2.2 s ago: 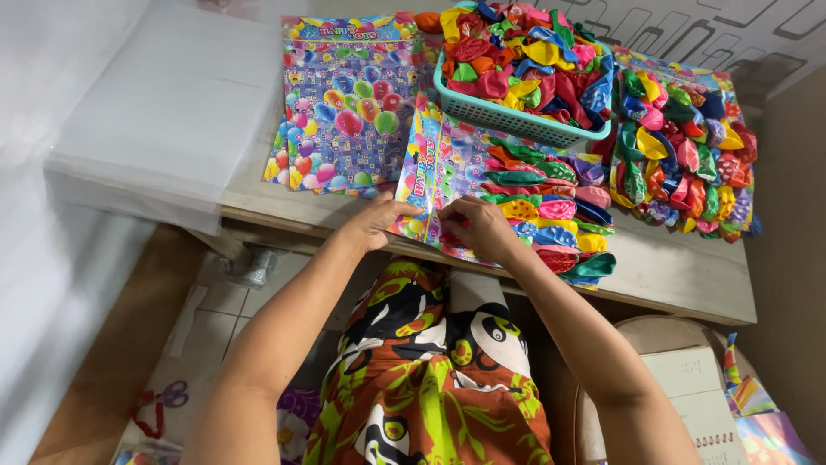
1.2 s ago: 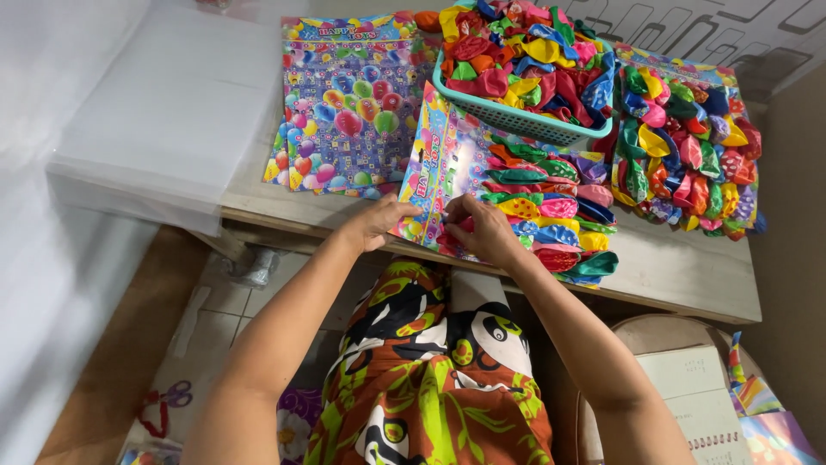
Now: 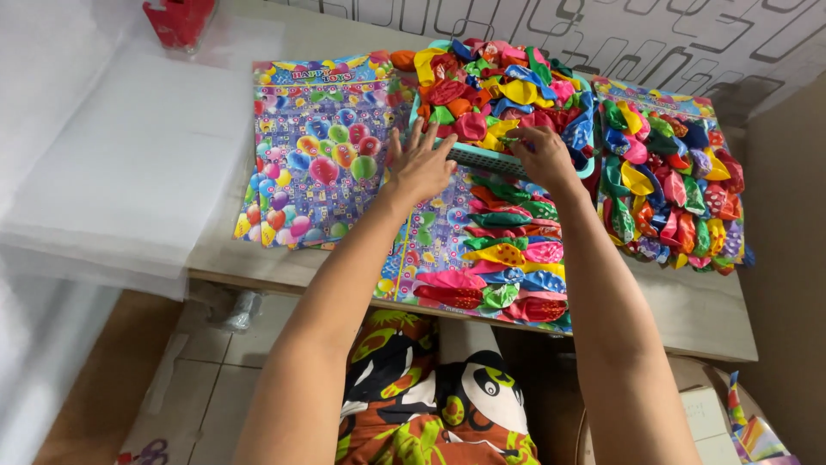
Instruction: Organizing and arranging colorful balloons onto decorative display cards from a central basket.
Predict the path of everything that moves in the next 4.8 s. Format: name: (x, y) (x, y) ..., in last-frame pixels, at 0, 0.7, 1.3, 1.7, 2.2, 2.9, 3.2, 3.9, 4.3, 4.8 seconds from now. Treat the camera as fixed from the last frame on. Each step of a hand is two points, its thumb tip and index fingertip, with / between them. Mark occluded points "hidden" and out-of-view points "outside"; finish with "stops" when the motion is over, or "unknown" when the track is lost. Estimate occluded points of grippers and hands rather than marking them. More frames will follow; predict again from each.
light green patterned balloon: (508, 139) (518, 121) (475, 245) (454, 251) (440, 262) (431, 267) (435, 262) (443, 267) (453, 263) (456, 262)
left hand: (453, 163)/(453, 140) (472, 158)/(469, 116) (419, 244)/(418, 219) (404, 246)/(391, 207) (397, 251)/(393, 240) (393, 247)/(392, 237) (397, 249)/(396, 238) (405, 247)/(407, 240) (393, 244)/(395, 237) (382, 238)/(365, 201)
right hand: (513, 145)/(509, 135) (528, 111)/(532, 108) (479, 245)/(475, 235) (443, 260)/(442, 255) (427, 262)/(433, 259) (429, 273)/(426, 268) (427, 268)/(427, 262) (430, 276)/(429, 259) (451, 274)/(446, 261) (476, 255)/(477, 242)

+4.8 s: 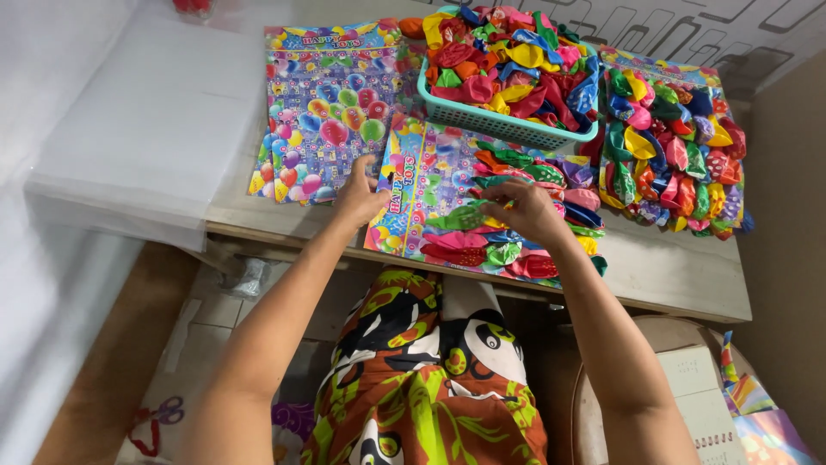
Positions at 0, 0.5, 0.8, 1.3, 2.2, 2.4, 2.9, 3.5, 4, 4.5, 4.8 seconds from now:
blue polka-dot balloon: hidden hidden (526, 80) (532, 60) (465, 191) (451, 197) (441, 211) (442, 219) (444, 213) stops
left hand: (391, 195)/(375, 160) (445, 131)/(451, 94) (461, 131)/(469, 96) (465, 144)/(470, 100) (421, 186)/(417, 155) (419, 190)/(414, 150) (401, 191)/(393, 153) (403, 191)/(392, 158) (400, 188)/(392, 160) stops
right hand: (482, 209)/(483, 197) (536, 110)/(533, 99) (525, 83)/(521, 66) (533, 59)/(532, 52) (456, 192)/(459, 188) (440, 200)/(444, 195) (431, 214)/(436, 208) (433, 220)/(436, 216) (432, 216)/(430, 210) stops

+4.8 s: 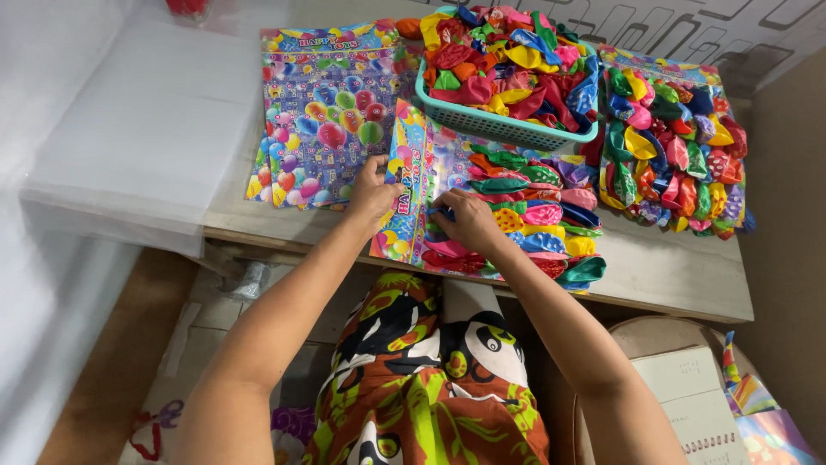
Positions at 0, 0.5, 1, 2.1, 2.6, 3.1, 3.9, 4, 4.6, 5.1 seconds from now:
yellow balloon: hidden hidden (526, 58) (526, 58) (526, 58) (526, 58) (530, 57) (534, 64) (508, 148) (475, 193)
left hand: (398, 187)/(390, 161) (387, 190)/(382, 142) (454, 163)/(464, 126) (469, 125)/(465, 106) (466, 126)/(464, 106) (467, 126)/(466, 104) (474, 124)/(476, 92) (479, 116)/(480, 82) (473, 146)/(469, 135) (421, 174)/(417, 156)
right hand: (432, 217)/(433, 209) (461, 217)/(454, 203) (548, 138)/(539, 125) (550, 122)/(548, 115) (550, 123)/(546, 122) (550, 123)/(547, 122) (544, 62)/(547, 56) (545, 63)/(547, 59) (531, 145)/(530, 136) (477, 178)/(473, 168)

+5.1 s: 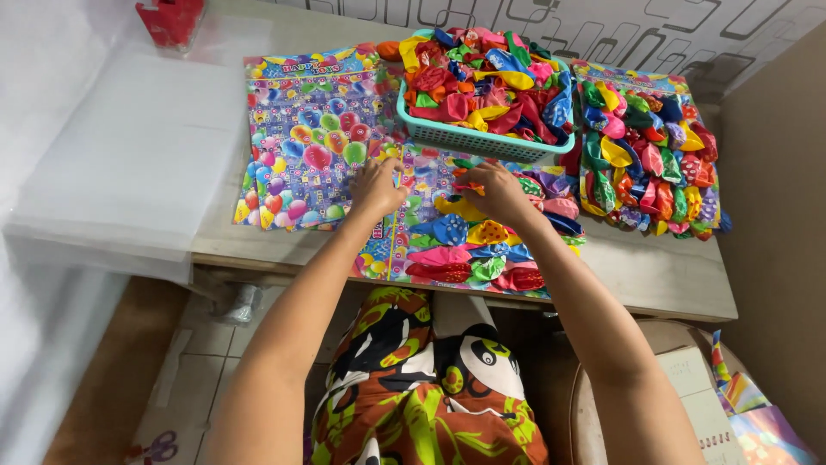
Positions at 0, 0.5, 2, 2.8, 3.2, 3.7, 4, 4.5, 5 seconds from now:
yellow balloon: (460, 207) (439, 208) (436, 216) (435, 215) (449, 211) (442, 207) stops
left hand: (406, 191)/(402, 173) (397, 192)/(368, 169) (383, 201)/(378, 183) (388, 202)/(383, 183) (392, 202)/(376, 177) (419, 148)/(426, 116) (431, 148)/(443, 118) (429, 150)/(439, 118) (426, 152)/(441, 119)
right hand: (461, 192)/(456, 182) (421, 208)/(420, 206) (421, 219)/(416, 217) (415, 218)/(410, 213) (464, 207)/(459, 197) (524, 141)/(519, 132) stops

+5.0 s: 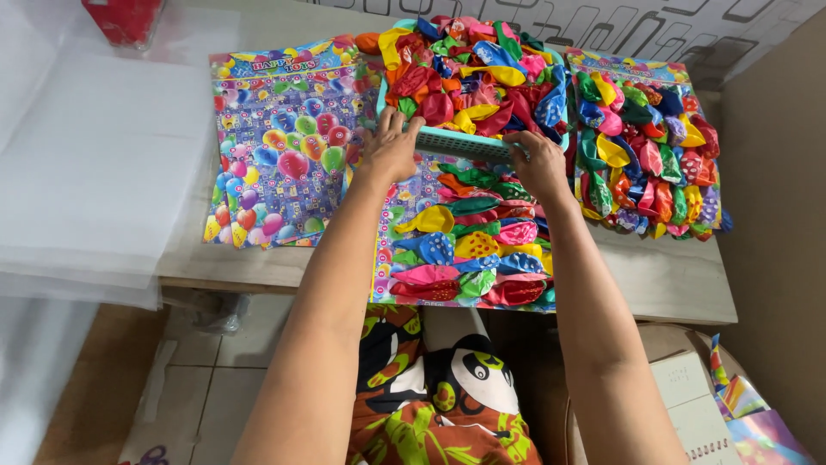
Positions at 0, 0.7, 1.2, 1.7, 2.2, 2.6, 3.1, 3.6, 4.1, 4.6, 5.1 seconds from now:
salmon pink balloon: hidden hidden (503, 96) (503, 83) (467, 135) (443, 199) (415, 204) (410, 206) (414, 204) (407, 210) (408, 210)
left hand: (406, 161)/(421, 124) (405, 165)/(421, 123) (406, 128)/(417, 106) (397, 120)/(412, 99) (448, 150)/(445, 134) (404, 195)/(396, 176) (363, 190)/(333, 151) (365, 201)/(362, 192) (370, 205)/(359, 196) (378, 204)/(368, 196) (378, 205)/(371, 198)
right hand: (511, 149)/(504, 139) (511, 149)/(504, 140) (504, 95)/(500, 90) (531, 66)/(526, 65) (484, 114)/(490, 105) (463, 194)/(467, 174) (404, 211)/(409, 206) (405, 212)/(407, 208) (408, 211)/(403, 200) (397, 214)/(400, 213) (401, 215)/(401, 213)

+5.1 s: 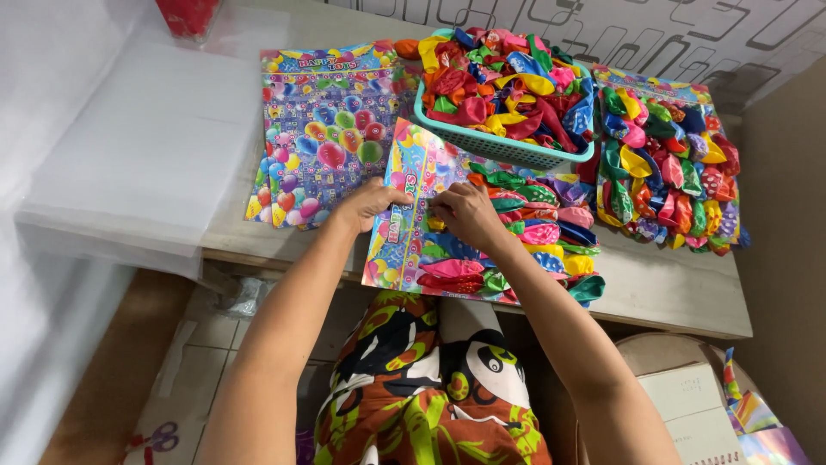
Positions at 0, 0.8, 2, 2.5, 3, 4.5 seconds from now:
salmon pink balloon: (440, 207) (442, 207) (459, 211) stops
left hand: (414, 199)/(407, 192) (413, 198)/(416, 198) (396, 176)/(383, 146) (455, 142)/(465, 119) (449, 151)/(455, 124) (441, 140)/(459, 116)
right hand: (436, 209)/(436, 207) (437, 212)/(440, 205) (486, 204)/(482, 193) (530, 140)/(524, 133) (541, 145)/(532, 138) (548, 139)/(538, 129)

